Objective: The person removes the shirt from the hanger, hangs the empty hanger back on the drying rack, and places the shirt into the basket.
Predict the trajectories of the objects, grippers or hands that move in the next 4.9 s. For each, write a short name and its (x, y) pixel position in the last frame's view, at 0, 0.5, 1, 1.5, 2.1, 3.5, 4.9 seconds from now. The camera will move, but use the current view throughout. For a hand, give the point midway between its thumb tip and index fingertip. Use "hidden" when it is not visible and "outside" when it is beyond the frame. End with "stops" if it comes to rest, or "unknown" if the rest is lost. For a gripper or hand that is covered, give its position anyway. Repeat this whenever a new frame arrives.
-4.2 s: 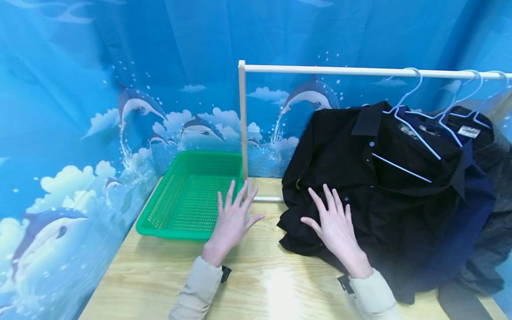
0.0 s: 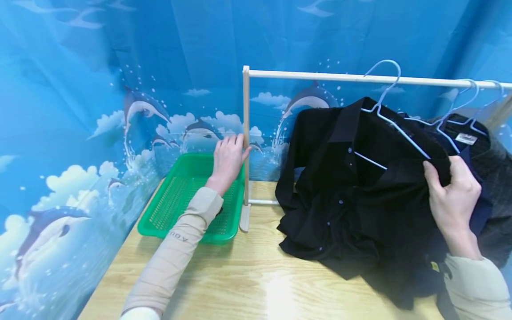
black button-up shirt: (358, 193) (355, 202) (349, 212) (345, 220) (337, 225) (321, 224) (312, 223)
light blue wire hanger: (374, 132) (359, 143) (342, 161) (331, 177) (323, 189) (314, 190) (317, 190)
left hand: (247, 146) (248, 146) (248, 146) (248, 146) (247, 146) (249, 187) (236, 193)
right hand: (434, 161) (418, 168) (398, 180) (386, 188) (378, 196) (367, 199) (361, 193)

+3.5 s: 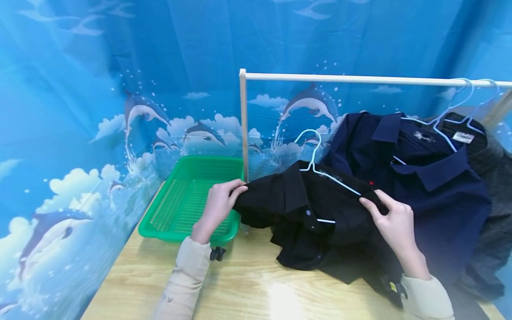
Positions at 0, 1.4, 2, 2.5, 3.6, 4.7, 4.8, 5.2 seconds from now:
black button-up shirt: (320, 224) (311, 222) (305, 230) stops
light blue wire hanger: (312, 190) (315, 190) (299, 201) (295, 201) (294, 200) (293, 193) (295, 195) (293, 191)
left hand: (247, 188) (235, 194) (254, 199) (258, 195) (256, 194) (251, 191) stops
right hand: (364, 199) (358, 193) (340, 200) (336, 201) (338, 198) (356, 187) (354, 188) (356, 192)

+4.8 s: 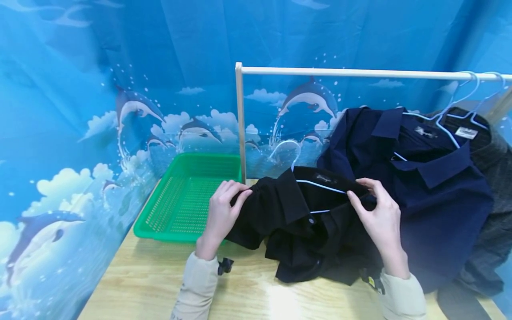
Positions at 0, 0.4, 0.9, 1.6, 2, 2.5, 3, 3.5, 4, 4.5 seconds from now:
black button-up shirt: (301, 228) (300, 228) (300, 228) (299, 228) (298, 229) (296, 227) (296, 234) stops
light blue wire hanger: (294, 194) (292, 190) (291, 189) (285, 191) (283, 193) (278, 180) (285, 191) (296, 204) (297, 209) (299, 210)
left hand: (250, 191) (248, 190) (247, 190) (242, 189) (239, 188) (235, 184) (244, 189) (253, 197) stops
right hand: (354, 186) (357, 190) (356, 191) (363, 193) (363, 194) (350, 203) (345, 195) (325, 200) (326, 205) (327, 205)

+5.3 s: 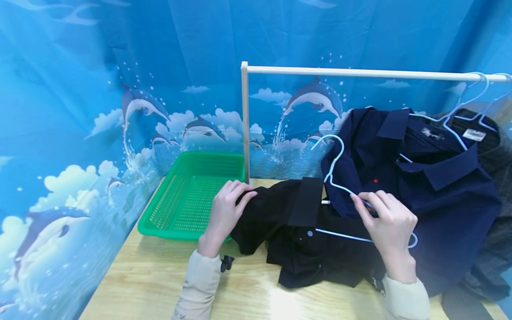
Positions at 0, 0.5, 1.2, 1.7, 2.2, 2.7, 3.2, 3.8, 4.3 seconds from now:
light blue wire hanger: (326, 201) (360, 194) (364, 191) (349, 190) (334, 181) (323, 147) (313, 117) (311, 128) (307, 127)
left hand: (255, 193) (242, 185) (260, 202) (264, 204) (261, 203) (259, 203) (258, 202) (259, 203) (263, 203)
right hand: (359, 196) (397, 193) (401, 192) (382, 191) (365, 183) (356, 150) (344, 119) (341, 130) (336, 151)

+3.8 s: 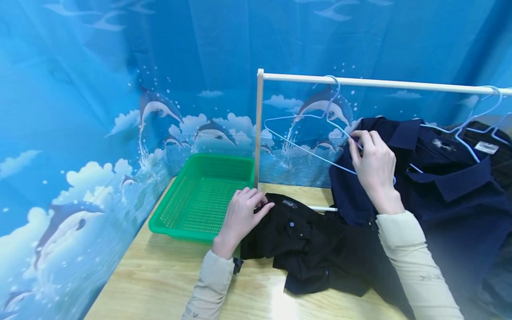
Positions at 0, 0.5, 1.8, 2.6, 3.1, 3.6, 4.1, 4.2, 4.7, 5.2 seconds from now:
left hand: (269, 206) (273, 206) (299, 236) (297, 247) (300, 249) (298, 249) (297, 250) (294, 252) (306, 241) (304, 255)
right hand: (353, 137) (348, 157) (358, 235) (325, 244) (339, 230) (341, 220) (322, 213) (314, 224) (316, 257) (351, 267)

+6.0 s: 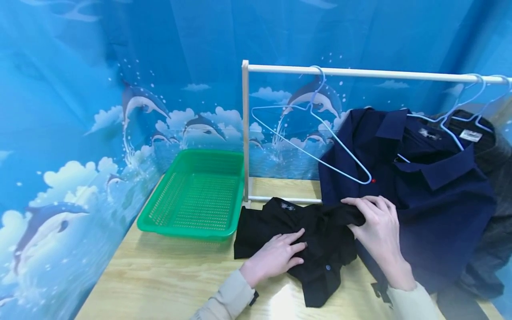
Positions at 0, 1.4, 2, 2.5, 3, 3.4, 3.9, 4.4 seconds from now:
black button-up shirt: (308, 240) (291, 246) (291, 243) (290, 246) (289, 245) (288, 246) (295, 234) (289, 207)
left hand: (304, 253) (280, 235) (279, 235) (280, 238) (279, 237) (279, 235) (286, 224) (279, 201)
right hand: (346, 210) (300, 245) (297, 241) (299, 243) (298, 244) (299, 241) (310, 233) (304, 212)

